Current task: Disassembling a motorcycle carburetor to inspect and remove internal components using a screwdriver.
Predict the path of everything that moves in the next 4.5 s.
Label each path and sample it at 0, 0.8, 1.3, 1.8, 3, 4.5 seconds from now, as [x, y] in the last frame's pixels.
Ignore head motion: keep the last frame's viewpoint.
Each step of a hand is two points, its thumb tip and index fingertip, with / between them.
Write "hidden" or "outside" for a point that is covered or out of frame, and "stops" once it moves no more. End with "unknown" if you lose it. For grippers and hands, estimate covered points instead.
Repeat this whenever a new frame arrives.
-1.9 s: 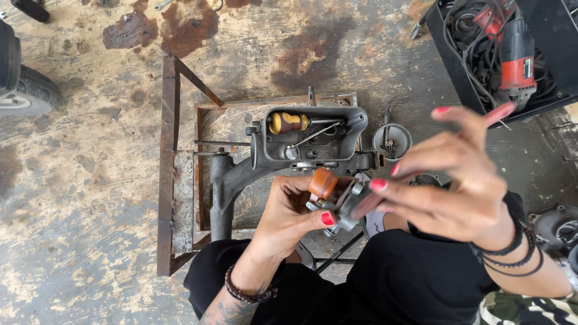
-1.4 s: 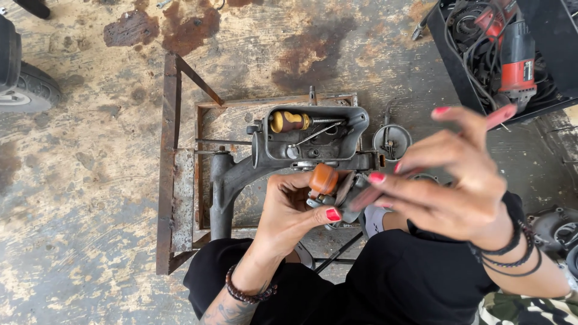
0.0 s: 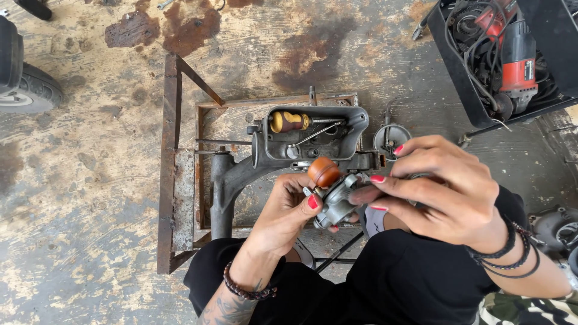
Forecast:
carburetor cover with orange float: [332, 192] [330, 190] [329, 189] [331, 188] [318, 186] [301, 169]
red-handled wire brush: [397, 185] [406, 174] [406, 179] [411, 173] [422, 157] [377, 185]
left hand: [319, 204]/[339, 203] [318, 202]/[343, 187] [322, 203]/[337, 189] [324, 204]/[340, 188] [306, 200]/[340, 170] [304, 165]/[317, 152]
right hand: [370, 201]/[383, 186] [384, 185]/[401, 176] [376, 190]/[396, 182] [384, 183]/[399, 171] [374, 175]/[381, 162] [334, 202]/[339, 189]

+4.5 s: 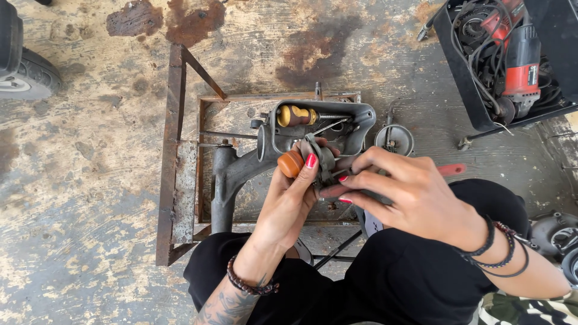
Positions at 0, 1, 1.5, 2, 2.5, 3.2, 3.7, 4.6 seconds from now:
carburetor cover with orange float: [311, 163] [310, 162] [311, 164] [310, 164] [306, 159] [345, 159] [351, 179] [347, 184]
red-handled wire brush: [388, 181] [394, 174] [402, 175] [398, 175] [380, 200] [406, 160] [414, 160] [411, 164]
left hand: [315, 160]/[327, 147] [314, 159]/[329, 147] [318, 163]/[329, 155] [315, 160]/[338, 146] [308, 156]/[323, 143] [307, 162]/[336, 149] [343, 203]/[358, 156] [346, 207]/[344, 205]
right hand: [344, 197]/[349, 185] [354, 198]/[365, 186] [358, 197]/[360, 179] [359, 194]/[362, 176] [344, 220]/[351, 166] [376, 172]/[355, 142] [387, 171]/[372, 166] [431, 184]/[403, 131]

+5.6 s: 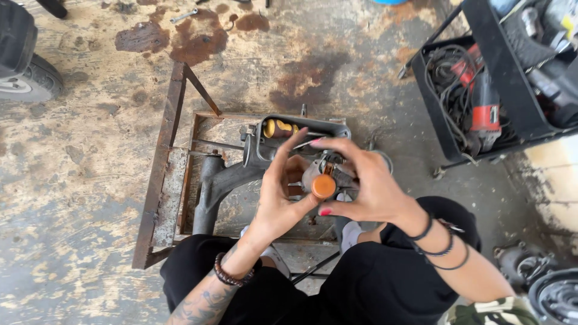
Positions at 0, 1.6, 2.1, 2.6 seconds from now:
carburetor cover with orange float: [325, 177] [369, 129] [386, 124] [438, 131]
red-handled wire brush: hidden [374, 166] [385, 160] hidden
right hand: [317, 214]/[314, 147] [379, 144]/[350, 111] [396, 133]/[365, 103] [433, 151]/[424, 100]

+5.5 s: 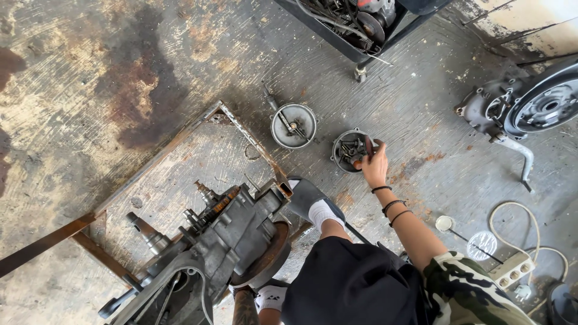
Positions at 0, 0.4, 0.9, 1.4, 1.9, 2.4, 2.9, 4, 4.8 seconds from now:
carburetor cover with orange float: [359, 157] [350, 150] [340, 153] [340, 153] [340, 153] [340, 153] hidden hidden hidden
red-handled wire brush: [368, 147] [346, 143] [346, 149] [340, 156] [340, 156] [340, 156] hidden hidden hidden
grey metal carburetor body: hidden hidden [265, 260] [292, 268] outside outside outside outside outside
right hand: [367, 157]/[375, 142] [349, 151]/[355, 136] [345, 160]/[354, 146] [363, 148]/[379, 131] [418, 185]/[421, 171] outside outside outside outside

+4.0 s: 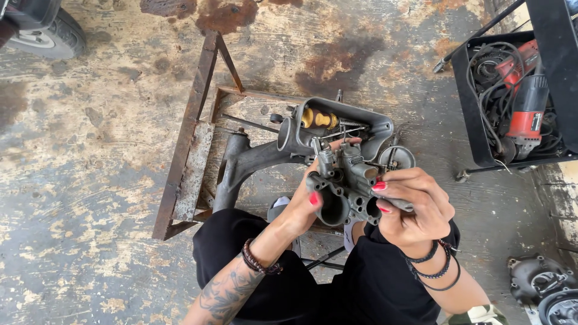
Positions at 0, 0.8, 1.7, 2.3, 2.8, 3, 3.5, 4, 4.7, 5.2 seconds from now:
grey metal carburetor body: [347, 186] [327, 181] [283, 154] [285, 157] [304, 164] [320, 171] [339, 181] [391, 174] [381, 169] [381, 172]
yellow and maroon screwdriver: [331, 121] [331, 121] [323, 121] [359, 97] [430, 97] [439, 101] [520, 133] [528, 160] [539, 201] [540, 205]
left hand: [318, 196]/[350, 136] [352, 217]/[316, 136] [295, 178]/[274, 116] [299, 184]/[279, 118] [318, 189]/[300, 128] [333, 195]/[312, 131] [352, 210]/[336, 132] [412, 200]/[398, 133] [403, 195]/[384, 127] [400, 196]/[386, 128]
right hand: [377, 203]/[381, 189] [394, 178]/[395, 172] [322, 133]/[321, 115] [343, 106]/[357, 85] [480, 64]/[448, 57] [492, 61]/[444, 50] outside unknown

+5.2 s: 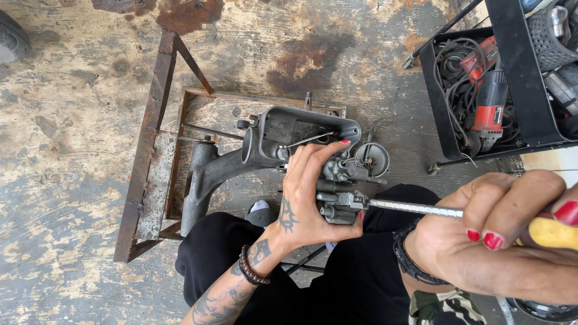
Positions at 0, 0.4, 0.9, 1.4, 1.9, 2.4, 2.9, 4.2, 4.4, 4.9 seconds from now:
grey metal carburetor body: [342, 190] [342, 191] [347, 196] [342, 191] [343, 192] [338, 190] [355, 197] [328, 182] [324, 181] [323, 186]
yellow and maroon screwdriver: [497, 219] [492, 212] [490, 214] [494, 207] [489, 220] [472, 191] [491, 216] [440, 183] [433, 186] [417, 176]
left hand: [363, 214]/[345, 145] [361, 215]/[345, 146] [365, 223]/[357, 154] [360, 219]/[351, 148] [360, 221]/[352, 150] [360, 218]/[344, 147] [365, 227]/[366, 158] [350, 210]/[335, 141] [344, 207]/[326, 140] [341, 212]/[325, 145]
right hand: outside/[534, 244] outside/[544, 214] outside/[538, 209] outside outside/[556, 241] outside/[567, 177] outside/[567, 220] outside/[554, 144] [481, 228]/[550, 144] [481, 182]/[519, 134]

